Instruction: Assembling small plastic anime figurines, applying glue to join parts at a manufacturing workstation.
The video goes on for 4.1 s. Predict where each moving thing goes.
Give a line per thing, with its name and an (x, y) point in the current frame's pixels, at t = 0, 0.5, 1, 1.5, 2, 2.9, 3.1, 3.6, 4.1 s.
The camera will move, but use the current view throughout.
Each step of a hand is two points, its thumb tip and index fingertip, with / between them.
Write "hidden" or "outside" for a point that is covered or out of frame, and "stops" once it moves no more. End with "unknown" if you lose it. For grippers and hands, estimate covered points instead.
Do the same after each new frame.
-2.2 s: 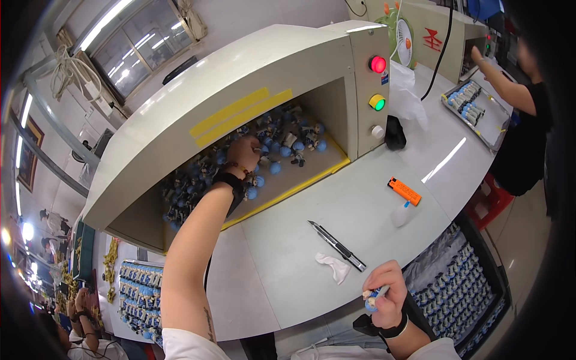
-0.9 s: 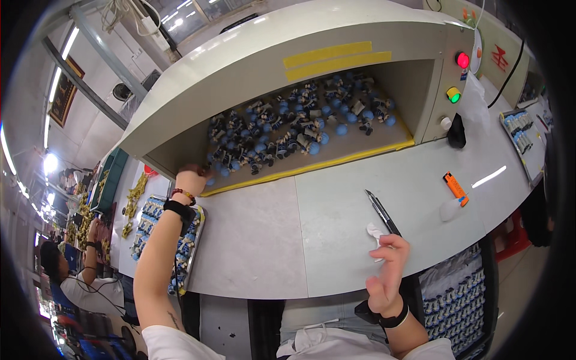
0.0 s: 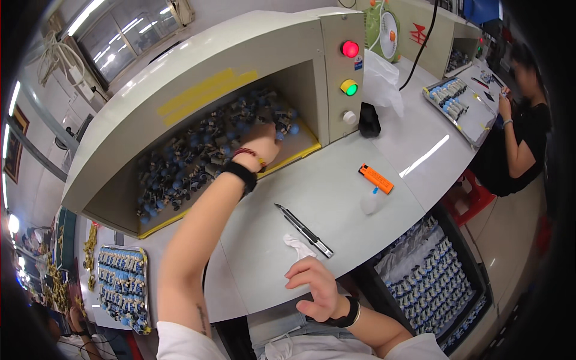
blue-haired anime figurine: (277, 136) (230, 323) (262, 315) (279, 305) (273, 316) (256, 321) (256, 321) (253, 317) (260, 319)
clear glue bottle with blue needle tip: (371, 202) (371, 202) (354, 269) (283, 285) (307, 288) (274, 324) (282, 323) (304, 321) (327, 314)
left hand: (279, 142)/(270, 139) (221, 337)/(254, 317) (270, 322)/(255, 308) (281, 330)/(286, 295) (269, 335)/(278, 303) (262, 328)/(263, 309) (262, 328)/(265, 308) (261, 329)/(262, 307) (279, 335)/(273, 321)
right hand: (296, 302)/(290, 284) (382, 224)/(400, 204) (371, 271)/(352, 260) (302, 293)/(289, 284) (318, 305)/(320, 272) (288, 356)/(284, 322) unknown

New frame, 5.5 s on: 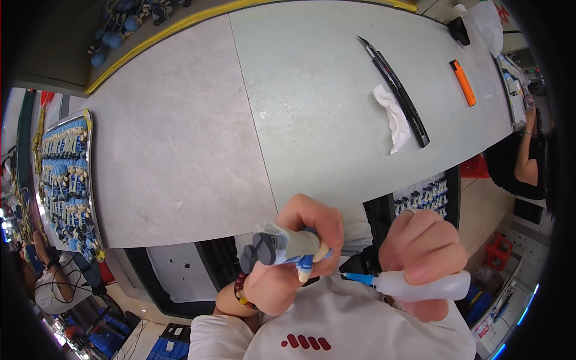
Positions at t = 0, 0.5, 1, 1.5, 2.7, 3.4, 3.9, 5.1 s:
blue-haired anime figurine: (288, 248) (296, 250) (314, 235) (294, 238) (350, 247) (334, 238) (356, 282) (368, 246)
clear glue bottle with blue needle tip: (419, 285) (389, 295) (480, 264) (472, 116) (466, 110) stops
left hand: (322, 260)/(327, 237) (332, 264)/(330, 227) (329, 268)/(344, 238) (322, 276)/(322, 232) (343, 302)/(351, 239) (326, 273)/(363, 231) (344, 276)/(370, 238) (352, 261)/(330, 204)
right hand: (427, 326)/(409, 277) (367, 300)/(369, 281) (500, 281)/(481, 256) (477, 120)/(488, 107) (349, 272)/(333, 209) (342, 284)/(324, 193) (365, 285)/(316, 205) (367, 264)/(375, 213)

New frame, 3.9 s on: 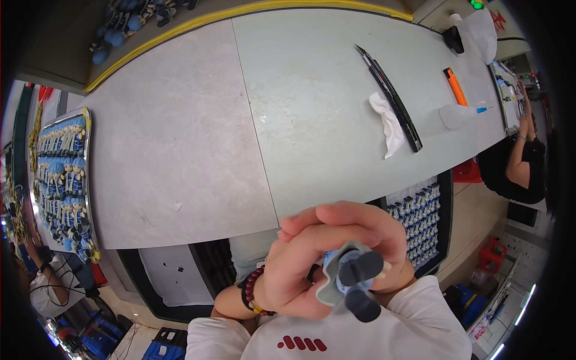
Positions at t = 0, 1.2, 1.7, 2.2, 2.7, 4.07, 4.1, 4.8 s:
blue-haired anime figurine: (353, 277) (363, 244) (377, 250) (375, 257) (371, 258) (382, 251) (377, 249) (368, 254)
left hand: (341, 272)/(365, 235) (348, 259)/(326, 204) (333, 265)/(355, 219) (347, 284)/(355, 227) (340, 281)/(348, 226) (367, 288)/(366, 223) (372, 302)/(367, 222) (362, 287)/(356, 243)
right hand: (361, 279)/(314, 204) (363, 261)/(370, 212) (367, 265)/(387, 237) (373, 262)/(393, 246) (375, 261)/(389, 241) (374, 269)/(409, 257) (367, 266)/(405, 259) (395, 260)/(393, 219)

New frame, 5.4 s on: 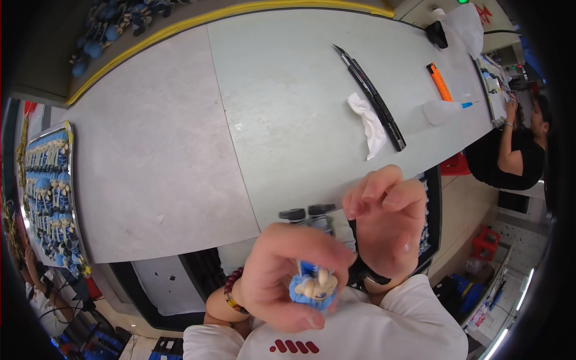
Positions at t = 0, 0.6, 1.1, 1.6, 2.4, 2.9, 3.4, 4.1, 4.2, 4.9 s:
blue-haired anime figurine: (313, 268) (281, 262) (277, 251) (280, 255) (277, 243) (301, 243) (308, 247) (306, 246) (308, 249) (322, 271)
clear glue bottle with blue needle tip: (442, 111) (442, 111) (442, 111) (442, 111) (454, 120) (452, 261) (405, 263) (402, 265) (440, 265) (473, 218)
left hand: (312, 328)/(323, 240) (331, 289)/(281, 257) (310, 299)/(251, 217) (316, 279)/(243, 204) (311, 282)/(266, 192) (339, 265)/(278, 186) (344, 268)/(277, 195) (345, 268)/(275, 198) (349, 273)/(281, 200) (357, 276)/(337, 259)
right hand: (408, 251)/(383, 201) (427, 243)/(402, 208) (423, 233)/(403, 204) (462, 184)/(450, 174) (445, 117)/(454, 105) (491, 286)/(468, 241) (453, 303)/(389, 238) (457, 299)/(393, 247) (485, 280)/(443, 256) (499, 225)/(482, 198)

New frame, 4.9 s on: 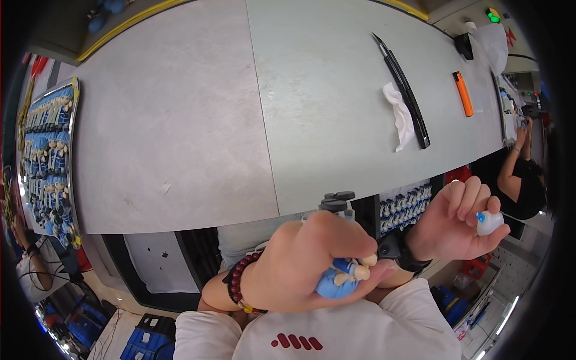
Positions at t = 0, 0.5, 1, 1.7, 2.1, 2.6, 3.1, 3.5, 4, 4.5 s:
blue-haired anime figurine: (343, 261) (348, 269) (350, 275) (367, 238) (376, 240) (375, 246) (383, 251) (388, 250) (392, 254) (380, 242)
clear glue bottle with blue needle tip: (489, 222) (465, 133) stops
left hand: (379, 268)/(360, 248) (386, 286)/(372, 254) outside/(374, 261) (359, 272)/(336, 203) (361, 247)/(360, 204) (372, 273)/(358, 219) (374, 270)/(360, 222) (373, 267)/(367, 219) (377, 264)/(370, 224) (374, 255)/(357, 211)
right hand: (506, 236)/(496, 206) (465, 133)/(481, 119) (403, 294)/(370, 191) (369, 286)/(374, 217) (388, 259)/(384, 221) (383, 273)/(388, 235) (383, 275)/(390, 235) (385, 267)/(392, 225) (382, 271)/(388, 228) (380, 264)/(387, 224)

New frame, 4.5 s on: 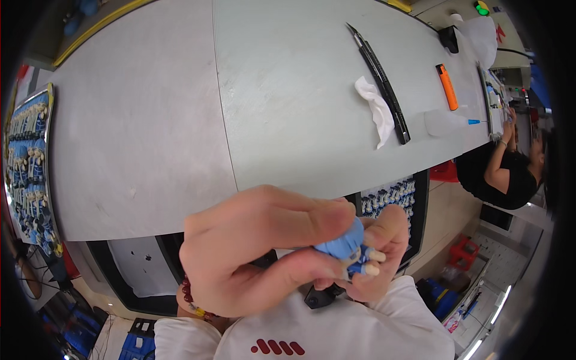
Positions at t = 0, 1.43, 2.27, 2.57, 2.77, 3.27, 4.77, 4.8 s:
blue-haired anime figurine: (351, 250) (123, 257) hidden hidden hidden hidden hidden hidden
clear glue bottle with blue needle tip: (445, 122) (445, 122) (445, 122) (445, 122) (445, 122) (445, 122) (456, 139) (456, 139)
left hand: (340, 269)/(322, 218) (123, 260)/(117, 240) (100, 216)/(98, 207) (126, 238)/(125, 227) (151, 341)/(157, 320) outside outside outside
right hand: (354, 271)/(361, 229) (225, 277)/(212, 254) (227, 192)/(214, 184) (212, 211)/(202, 211) (213, 236)/(202, 239) (456, 165)/(467, 157) (468, 133)/(446, 119) (466, 133)/(444, 119)

